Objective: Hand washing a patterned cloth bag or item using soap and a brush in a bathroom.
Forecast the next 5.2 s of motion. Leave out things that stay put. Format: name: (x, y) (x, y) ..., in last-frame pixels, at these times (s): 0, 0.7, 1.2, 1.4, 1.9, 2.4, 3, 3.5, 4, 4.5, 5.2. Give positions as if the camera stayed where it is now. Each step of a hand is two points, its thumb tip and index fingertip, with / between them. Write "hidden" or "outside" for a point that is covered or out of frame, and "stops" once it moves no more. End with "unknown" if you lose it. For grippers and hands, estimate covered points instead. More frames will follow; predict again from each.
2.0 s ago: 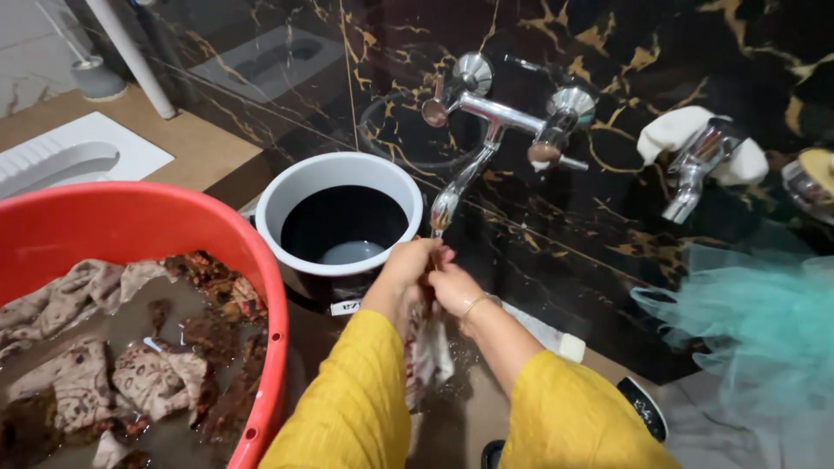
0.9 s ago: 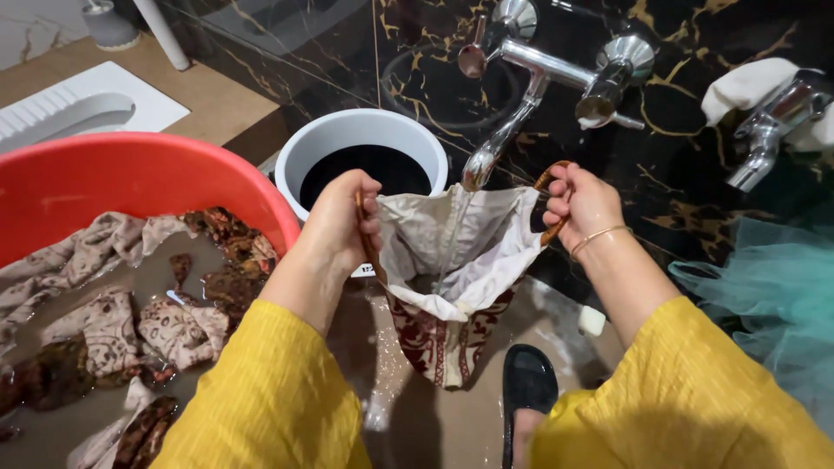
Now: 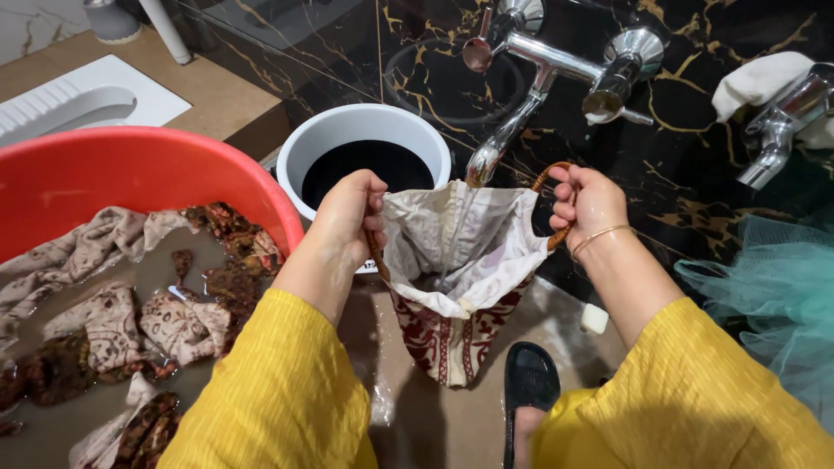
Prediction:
cream cloth bag with maroon floral pattern and ring handles: (456, 280) (465, 307) (482, 311) (493, 307) (521, 292) (534, 256) (476, 245) (478, 285) (467, 262) (509, 256) (459, 287)
left hand: (380, 182)/(368, 195) (380, 180)/(373, 193) (398, 183)/(391, 200) (414, 182)/(405, 200) (428, 166)/(436, 181) (420, 152)/(433, 152) (376, 138)/(396, 148) (457, 167)/(492, 180) (416, 291)/(436, 296) (434, 311)/(478, 323) (469, 260)/(470, 239)
right hand: (576, 167)/(554, 172) (596, 180)/(573, 185) (623, 188)/(595, 191) (631, 191)/(601, 193) (658, 196)/(631, 198) (662, 194)/(673, 218) (587, 179)/(603, 204) (479, 188)/(476, 209) (508, 182)/(509, 196) (616, 163)/(615, 198) (470, 279)/(463, 220)

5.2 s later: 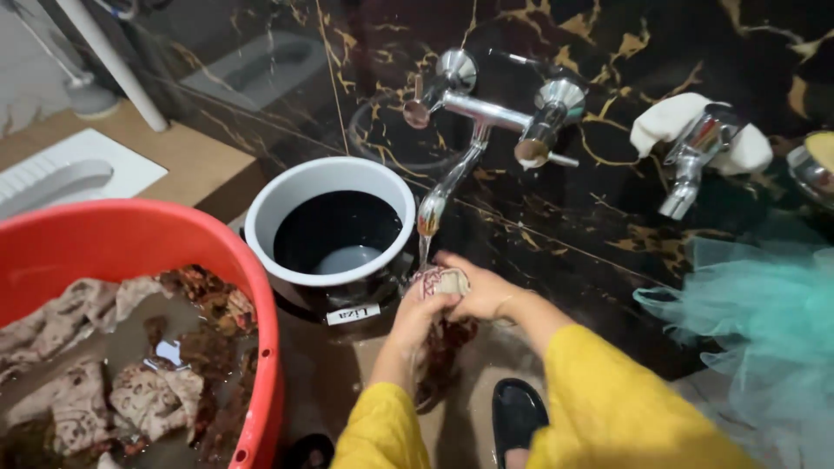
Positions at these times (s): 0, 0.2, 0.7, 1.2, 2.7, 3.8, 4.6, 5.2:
cream cloth bag with maroon floral pattern and ring handles: (440, 319) (416, 304) (418, 295) (436, 302) (414, 312) (429, 278) (456, 287) (459, 282)
left hand: (448, 292)/(449, 270) (399, 257)/(394, 244) (319, 246)/(322, 242) (343, 225)/(351, 239) (454, 271)/(442, 264) (332, 225)/(340, 227) (335, 234)/(355, 238) (323, 235)/(351, 239)
right hand: (452, 311)/(443, 250) (467, 250)/(460, 240) (525, 217)/(516, 220) (539, 219)/(534, 222) (431, 225)/(435, 237) (533, 197)/(524, 207) (582, 196)/(571, 199) (599, 203)/(588, 199)

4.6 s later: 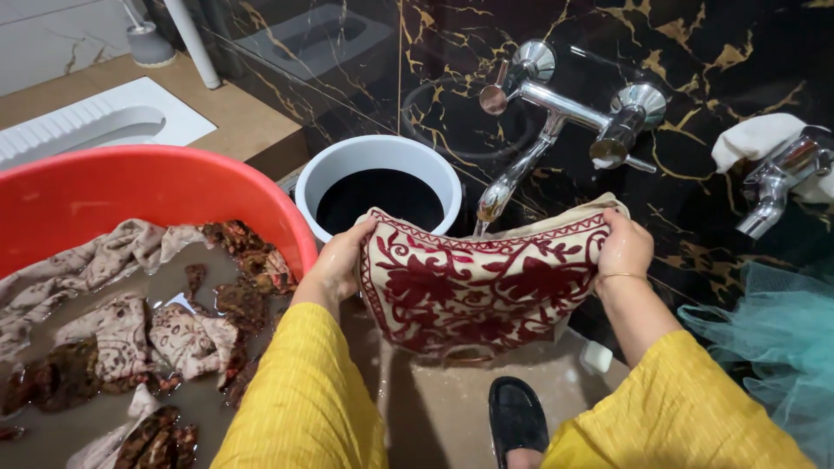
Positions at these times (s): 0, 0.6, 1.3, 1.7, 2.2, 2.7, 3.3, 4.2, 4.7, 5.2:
cream cloth bag with maroon floral pattern and ring handles: (482, 284) (487, 279) (474, 300) (460, 273) (477, 279) (523, 274) (522, 309) (453, 348) (465, 357) (467, 360)
small white soap bar: (596, 357) (596, 357) (596, 357) (596, 357) (596, 357) (596, 357) (591, 351) (586, 345) (420, 362) (420, 364)
left hand: (372, 221)/(390, 227) (365, 220)/(388, 227) (476, 216)/(471, 223) (463, 205)/(479, 211) (471, 260)/(475, 242) (467, 291)/(466, 283) (419, 323)/(427, 320) (432, 376)/(404, 345) (444, 399)/(391, 365) (445, 404)/(391, 370)
right hand: (611, 209)/(600, 211) (628, 217)/(616, 213) (489, 256)/(487, 256) (475, 223)/(457, 246) (510, 222)/(496, 225) (598, 196)/(586, 190) (645, 228)/(626, 223) (574, 348)/(601, 334) (418, 360)/(413, 342) (415, 355)/(421, 339)

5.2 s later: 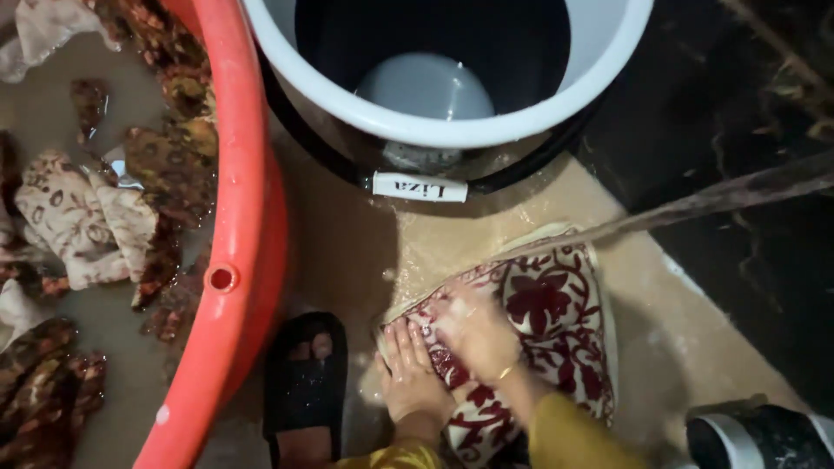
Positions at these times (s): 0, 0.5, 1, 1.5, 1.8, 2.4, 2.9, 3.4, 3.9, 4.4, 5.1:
cream cloth bag with maroon floral pattern and ring handles: (521, 345) (497, 366) outside outside (501, 361) (493, 352) (516, 355) (505, 347) (508, 329) (505, 338) (493, 335)
small white soap bar: (446, 317) (498, 303) outside outside (523, 282) (553, 260) (571, 246) (506, 280) (439, 313) (442, 320) (558, 248)
left hand: (472, 384)/(403, 319) (471, 405)/(405, 345) (564, 240)/(540, 255) (468, 285)/(456, 277) (467, 393)/(395, 318) (471, 397)/(406, 331) (432, 342)/(405, 309) (397, 314)/(397, 295) (433, 347)/(420, 307) (435, 343)/(420, 301) (443, 346)/(425, 304)
right hand: (442, 309)/(454, 282) (481, 310)/(487, 279) outside outside (497, 294)/(502, 248) (485, 294)/(484, 286) (569, 252)/(575, 226) (603, 239)/(609, 226) (460, 302)/(460, 286) (444, 317)/(441, 294) (545, 253)/(553, 234)

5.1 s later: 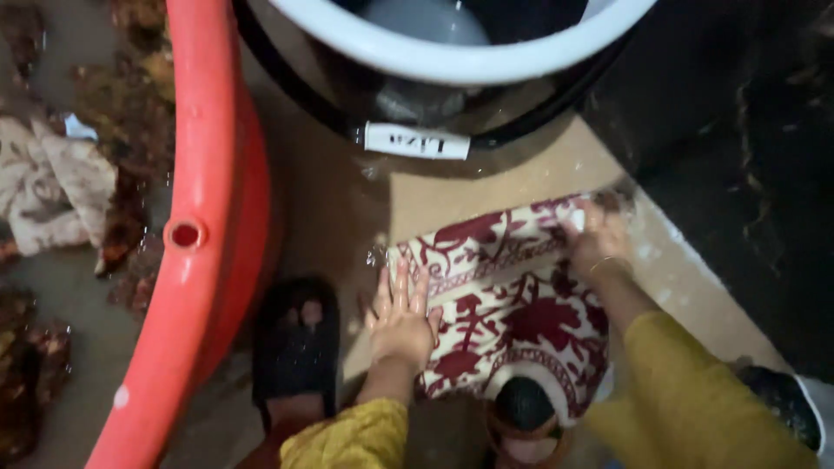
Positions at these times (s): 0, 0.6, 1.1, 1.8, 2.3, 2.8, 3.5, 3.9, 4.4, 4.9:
cream cloth bag with maroon floral pattern and ring handles: (502, 300) (498, 299) (496, 297) (458, 316) (620, 325) (609, 288) (523, 261) (485, 272) (477, 268) (474, 268)
small white soap bar: (576, 220) (575, 221) hidden hidden hidden hidden hidden (523, 263) (427, 312) (517, 242)
left hand: (440, 312)/(426, 268) (433, 312)/(417, 269) (443, 311)/(418, 267) (488, 227)/(475, 218) (438, 339)/(423, 306) (411, 242)/(413, 273) (470, 360)/(433, 274) (450, 359)/(404, 284) (448, 356)/(388, 276) (441, 356)/(386, 279)
right hand: (556, 228)/(566, 210) (571, 237)/(570, 226) (577, 230)/(581, 220) (517, 336)/(511, 315) (788, 373)/(778, 334) unknown

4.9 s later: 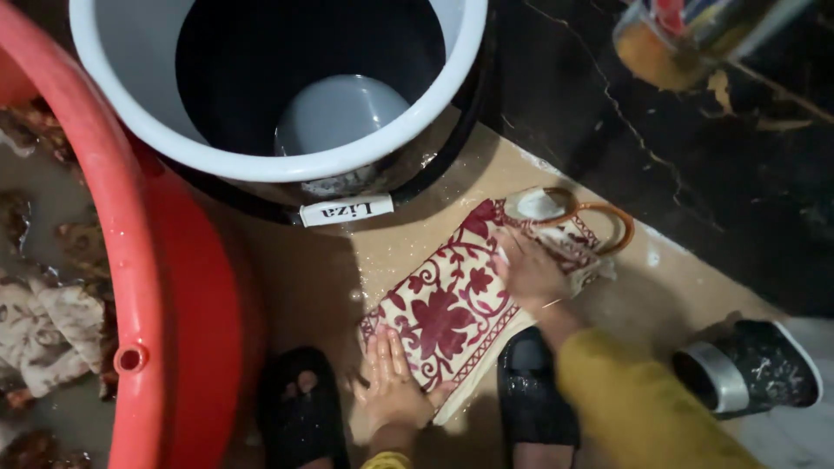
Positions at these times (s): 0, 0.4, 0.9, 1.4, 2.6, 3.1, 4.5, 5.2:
cream cloth bag with maroon floral pattern and ring handles: (467, 293) (466, 293) (472, 292) (485, 301) (485, 286) (476, 296) (489, 284) (489, 294)
small white soap bar: (503, 255) (490, 238) hidden hidden hidden (545, 256) (472, 313) (400, 323)
left hand: (457, 387)/(388, 328) (458, 386)/(391, 325) (459, 389)/(391, 328) (462, 393)/(395, 330) (457, 379)/(397, 318) (396, 312)/(380, 300) (411, 360)/(377, 347) (404, 367)/(371, 328)
right hand: (500, 259)/(499, 235) (458, 275)/(461, 241) (488, 297)/(484, 276) (514, 303)/(509, 288) (518, 248)/(522, 239) (522, 252)/(522, 245) (466, 326)/(470, 293) (398, 336)/(398, 316)

